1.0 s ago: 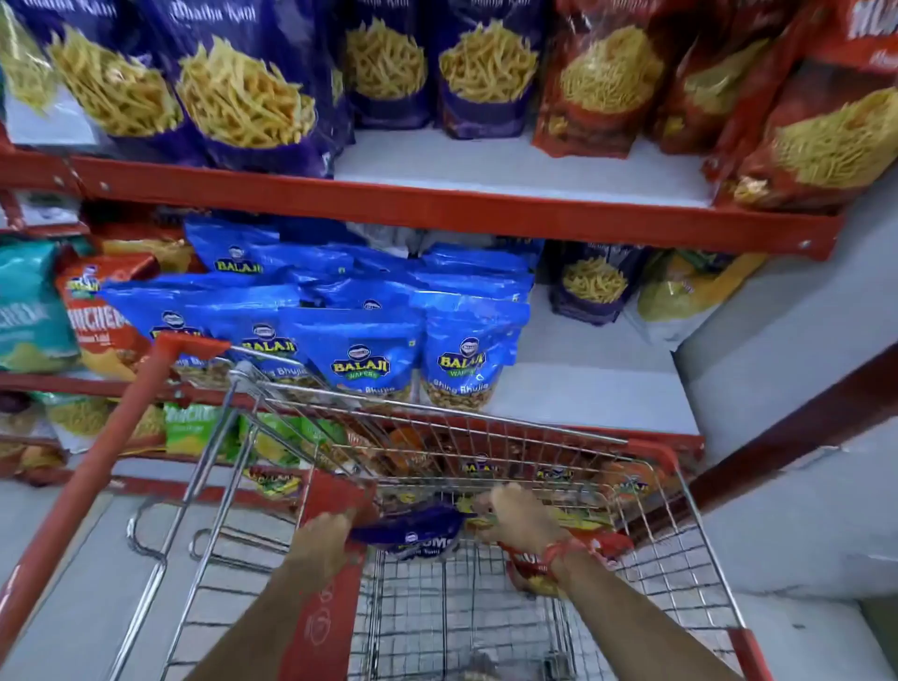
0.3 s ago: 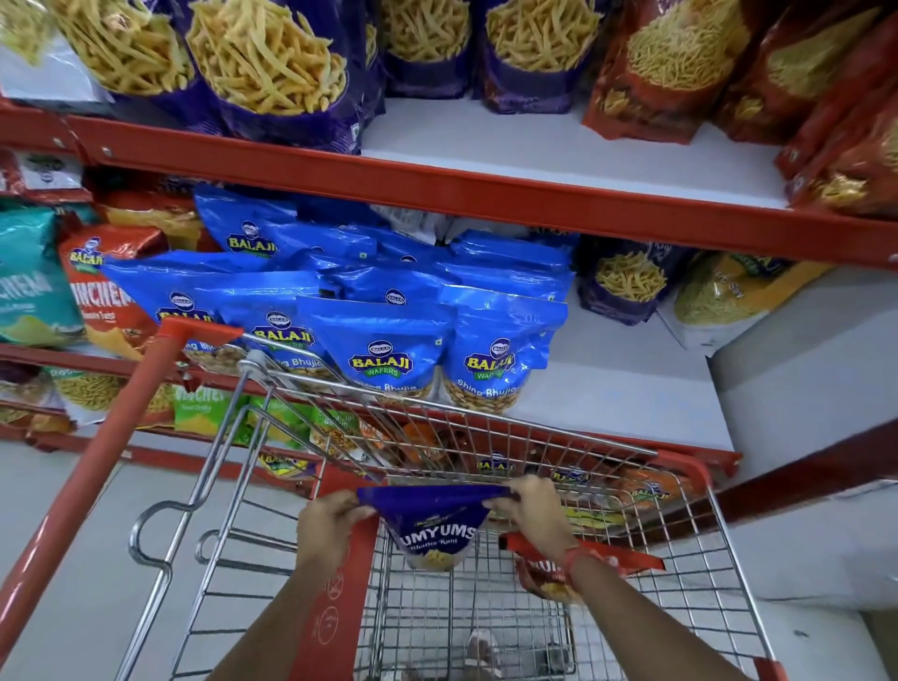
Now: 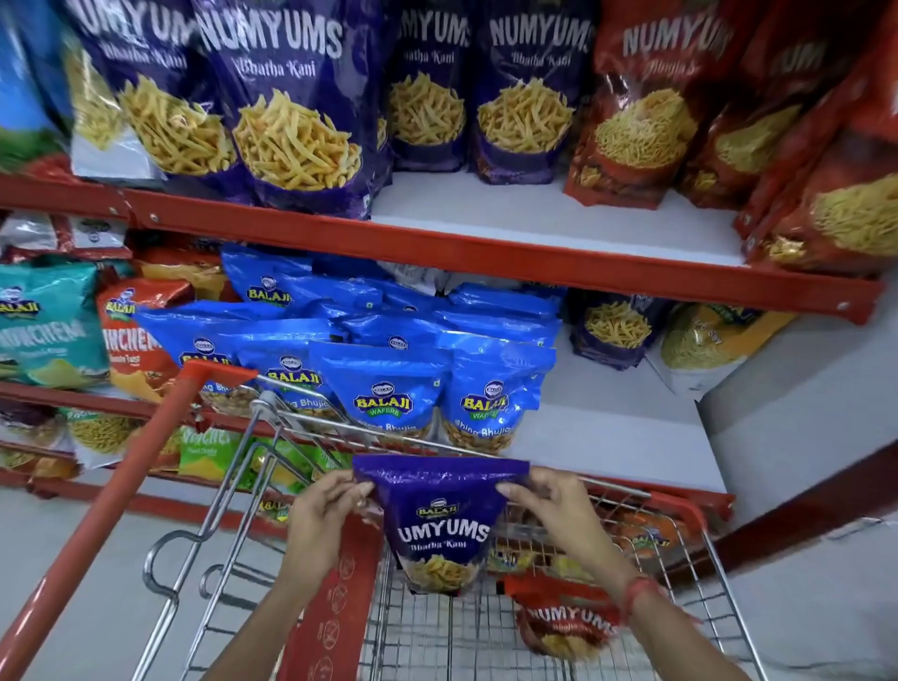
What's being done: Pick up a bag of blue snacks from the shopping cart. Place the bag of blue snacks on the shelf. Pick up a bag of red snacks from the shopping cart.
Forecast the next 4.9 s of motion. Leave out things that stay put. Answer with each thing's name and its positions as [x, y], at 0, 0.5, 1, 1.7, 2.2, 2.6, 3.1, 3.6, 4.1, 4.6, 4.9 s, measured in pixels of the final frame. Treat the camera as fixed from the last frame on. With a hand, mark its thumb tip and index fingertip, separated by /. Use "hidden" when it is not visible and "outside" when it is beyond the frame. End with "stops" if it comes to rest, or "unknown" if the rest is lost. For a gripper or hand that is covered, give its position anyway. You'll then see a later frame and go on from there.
blue-purple Numyums Bhatha Kani snack bag: [441, 524] [485, 293] [520, 98] [494, 103] [490, 112] [472, 116] [437, 121] stops
red Numyums Bhujia Sev snack bag: [568, 619] [568, 619] [568, 619] [568, 619] [568, 619] [568, 619] [568, 619] [568, 619] [568, 619] [565, 596] [577, 541]
left hand: [368, 491]/[375, 485] [380, 155]/[378, 148] outside outside [401, 72]/[422, 120] [388, 88]/[411, 135] [379, 117]/[406, 129] [490, 405]/[489, 385] [511, 614]/[490, 561] [530, 579]/[514, 580] [526, 525]/[537, 520]
right hand: [500, 489]/[494, 479] [612, 189]/[599, 173] outside outside [583, 72]/[557, 118] [532, 122]/[515, 149] [552, 137]/[544, 122] [583, 463]/[601, 400] [646, 657]/[643, 597] [628, 606]/[621, 591] [640, 552]/[637, 547]

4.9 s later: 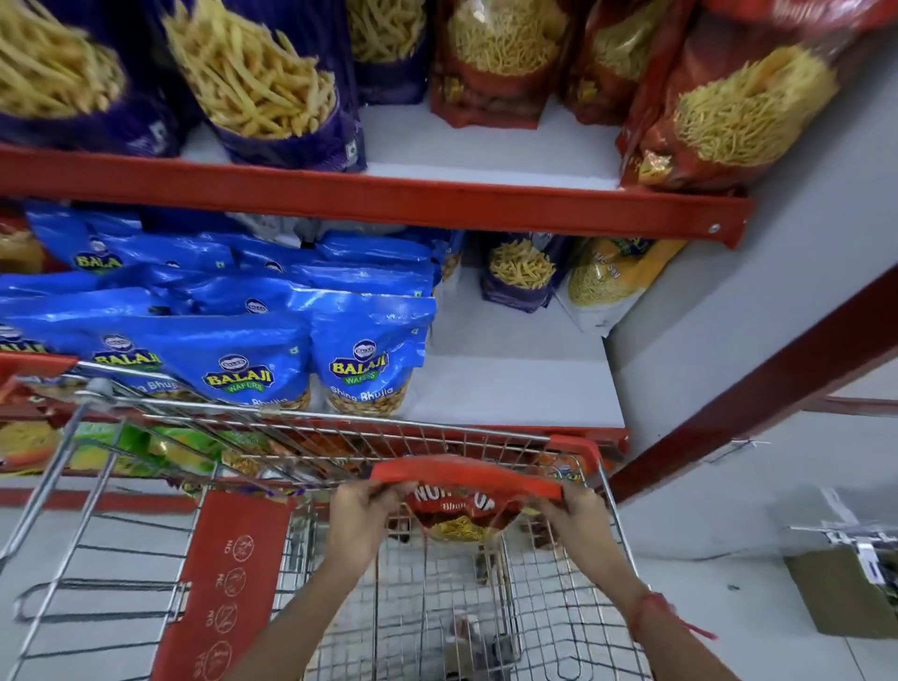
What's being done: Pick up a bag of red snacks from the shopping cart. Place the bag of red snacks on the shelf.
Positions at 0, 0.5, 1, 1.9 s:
red Numyums Bhujia Sev snack bag: [460, 498] [482, 233] outside outside
left hand: [408, 489]/[418, 483] [382, 161]/[386, 159] outside outside/[427, 24]
right hand: [527, 500]/[519, 497] [592, 234]/[593, 231] outside [593, 27]/[575, 51]

